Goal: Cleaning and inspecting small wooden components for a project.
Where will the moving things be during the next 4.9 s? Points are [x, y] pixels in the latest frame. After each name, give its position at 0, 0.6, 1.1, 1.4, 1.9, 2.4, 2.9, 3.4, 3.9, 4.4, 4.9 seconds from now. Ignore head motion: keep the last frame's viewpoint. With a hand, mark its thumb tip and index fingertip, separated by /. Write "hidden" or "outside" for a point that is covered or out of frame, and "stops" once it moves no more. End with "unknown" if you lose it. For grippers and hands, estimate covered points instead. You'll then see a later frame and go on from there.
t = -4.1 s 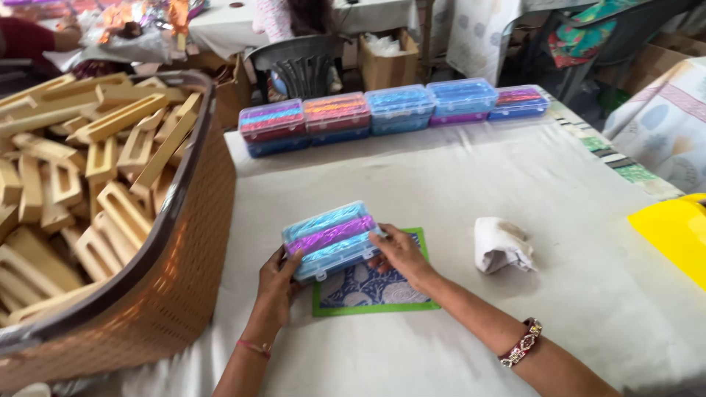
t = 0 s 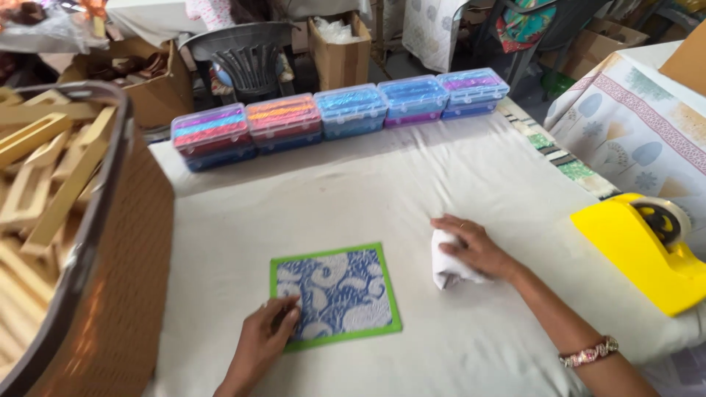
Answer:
white wiping cloth: [452, 260] [414, 246] [417, 227] [428, 253] [415, 260] [415, 255] [414, 251] [391, 261] [462, 226] [476, 223] [473, 222]
blue paisley mat with green border: [334, 296] [334, 296] [334, 296] [334, 296] [345, 282] [347, 275] [352, 273] [362, 277] stops
right hand: [445, 241]/[434, 226] [402, 259]/[415, 216] [403, 233]/[421, 201] [413, 246]/[421, 229] [400, 254]/[402, 244] [406, 245]/[411, 238] [403, 246]/[410, 230] [383, 277]/[388, 227] [448, 233]/[467, 208] [459, 229]/[485, 215] [457, 227]/[482, 217]

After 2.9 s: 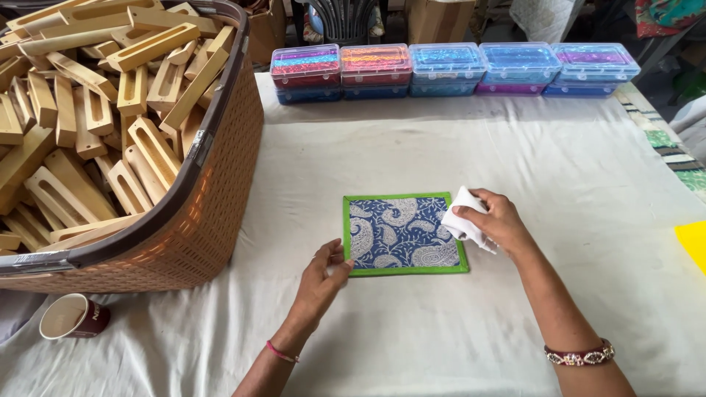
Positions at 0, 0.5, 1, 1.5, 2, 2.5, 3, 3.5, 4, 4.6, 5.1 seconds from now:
white wiping cloth: [466, 218] [442, 226] [514, 201] [526, 203] [524, 201] [518, 201] [515, 202] [513, 201] [513, 202] [509, 201] [507, 191]
short slotted wooden block: hidden hidden hidden hidden hidden hidden hidden hidden hidden [113, 138] [361, 196]
long slotted wooden bar: [194, 92] [194, 92] [194, 92] [194, 92] [194, 92] [194, 92] [195, 86] [131, 156] [13, 171] [60, 164] [60, 164]
left hand: [349, 262]/[338, 243] [322, 278]/[317, 241] [30, 143]/[14, 133] [44, 191]/outside [74, 206]/[42, 149] [229, 99]/[206, 38] [214, 104]/[211, 65] [147, 182]/[158, 153] [11, 171]/outside [94, 164]/[82, 147] [346, 218]/[328, 198]
right hand: [456, 212]/[462, 198] [432, 241]/[441, 192] [499, 207]/[522, 183] [507, 208]/[537, 195] [506, 204]/[534, 196] [501, 208]/[531, 191] [499, 210]/[526, 191] [497, 209]/[523, 191] [496, 207]/[522, 190] [486, 216]/[516, 185] [494, 202]/[508, 174]

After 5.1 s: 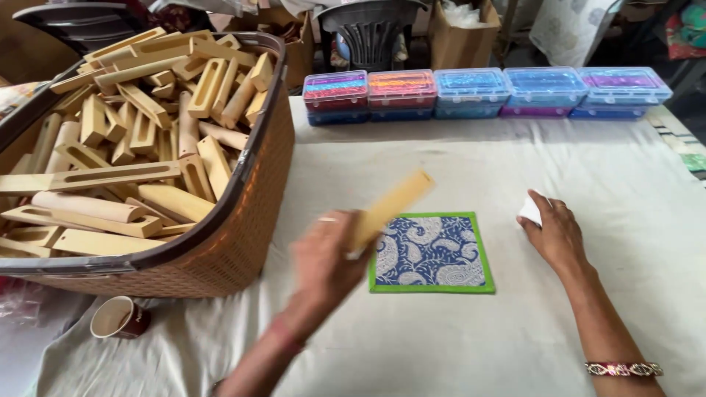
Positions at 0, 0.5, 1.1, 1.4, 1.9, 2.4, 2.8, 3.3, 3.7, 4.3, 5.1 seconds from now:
white wiping cloth: [532, 210] [475, 207] [428, 240] [465, 212] [440, 227] [437, 233] [452, 228] [464, 234] [422, 257] [442, 248] [427, 249]
short slotted wooden block: [386, 211] [431, 232] [432, 227] [430, 228] [432, 228] [431, 232] [427, 230] [434, 236] stops
left hand: [371, 232]/[355, 212] [414, 266]/[402, 246] [413, 259]/[400, 247] [417, 251]/[402, 244] [423, 258]/[420, 239] [414, 251]/[418, 247] [415, 251]/[412, 227] [415, 259]/[417, 233] [406, 260]/[415, 231] [414, 255]/[417, 230] [420, 256]/[413, 240]
right hand: [519, 221]/[533, 192] [465, 224]/[481, 185] [435, 251]/[419, 227] [471, 223]/[462, 201] [447, 239]/[436, 214] [444, 248]/[429, 224] [455, 235]/[447, 217] [473, 235]/[456, 228] [419, 280]/[419, 245] [449, 243]/[437, 241] [438, 264]/[424, 229]

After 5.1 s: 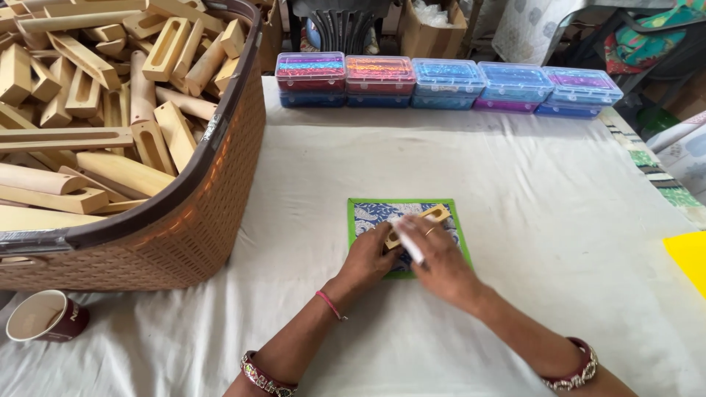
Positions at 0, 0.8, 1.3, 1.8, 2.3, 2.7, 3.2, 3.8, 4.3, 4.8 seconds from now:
white wiping cloth: [408, 240] [395, 248] [424, 222] [422, 224] [421, 228] [424, 227] [430, 222] [434, 218] [437, 220] [435, 227]
short slotted wooden block: [418, 225] [409, 219] [397, 228] [396, 225] [401, 222] [396, 222] [401, 227] [404, 234] stops
left hand: [399, 249]/[392, 232] [396, 249]/[399, 232] [394, 239]/[382, 219] [392, 247]/[388, 220] [400, 242]/[394, 219] [391, 235]/[394, 227] [404, 243]/[396, 217] [406, 258]/[403, 220] stops
right hand: [419, 256]/[405, 219] [408, 264]/[390, 226] [434, 238]/[423, 204] [431, 241]/[408, 217] [429, 245]/[411, 211] [433, 243]/[409, 218] [435, 235]/[421, 207] [422, 228]/[420, 214] [431, 219]/[434, 210] [425, 222]/[425, 218]

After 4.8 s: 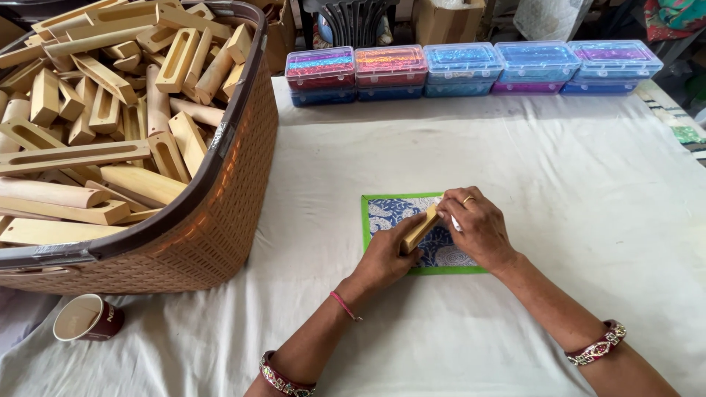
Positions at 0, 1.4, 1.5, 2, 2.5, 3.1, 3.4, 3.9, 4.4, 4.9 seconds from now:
white wiping cloth: [452, 218] [458, 220] [460, 218] [446, 234] [438, 232] [465, 197] [441, 209] [450, 208] [413, 247] [443, 212]
short slotted wooden block: [422, 226] [427, 223] [428, 223] [429, 221] [430, 218] [425, 215] [416, 218] [417, 214] [424, 211] [410, 211]
left hand: [422, 255]/[423, 213] [417, 255]/[418, 213] [416, 256]/[419, 211] [412, 254]/[419, 210] [418, 252]/[417, 213] [421, 234]/[406, 213] [419, 234]/[406, 214] [416, 231]/[410, 220] [414, 245]/[410, 210] [389, 200]/[392, 207]
right hand: [442, 214]/[441, 210] [461, 222]/[454, 214] [461, 222]/[453, 213] [442, 236]/[436, 228] [434, 243]/[427, 232] [466, 214]/[459, 188] [444, 229]/[434, 195] [453, 227]/[438, 198] [426, 256]/[400, 224] [447, 226]/[437, 195]

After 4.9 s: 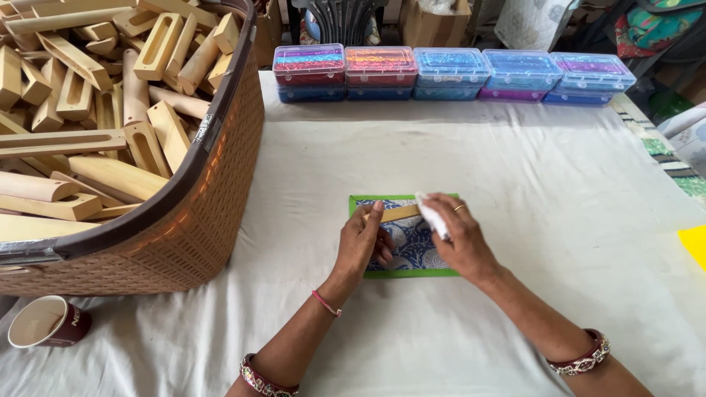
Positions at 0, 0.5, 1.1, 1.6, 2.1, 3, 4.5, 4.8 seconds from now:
white wiping cloth: [431, 216] [416, 234] [437, 229] [434, 221] [450, 207] [475, 205] [489, 215] [490, 213]
short slotted wooden block: [398, 214] [413, 216] [414, 215] [407, 220] [411, 218] [306, 182] [290, 195] [290, 195]
left hand: [378, 203]/[380, 210] [383, 207]/[393, 237] [386, 214]/[394, 244] [380, 215]/[394, 246] [387, 218]/[394, 247] [306, 207]/[308, 194] [105, 136]/[108, 135] [94, 143]/[89, 162]
right hand: [435, 230]/[425, 199] [419, 247]/[402, 218] [438, 234]/[426, 222] [426, 237]/[419, 214] [450, 224]/[444, 195] [478, 216]/[473, 196] [491, 226]/[488, 203] [491, 222]/[487, 201]

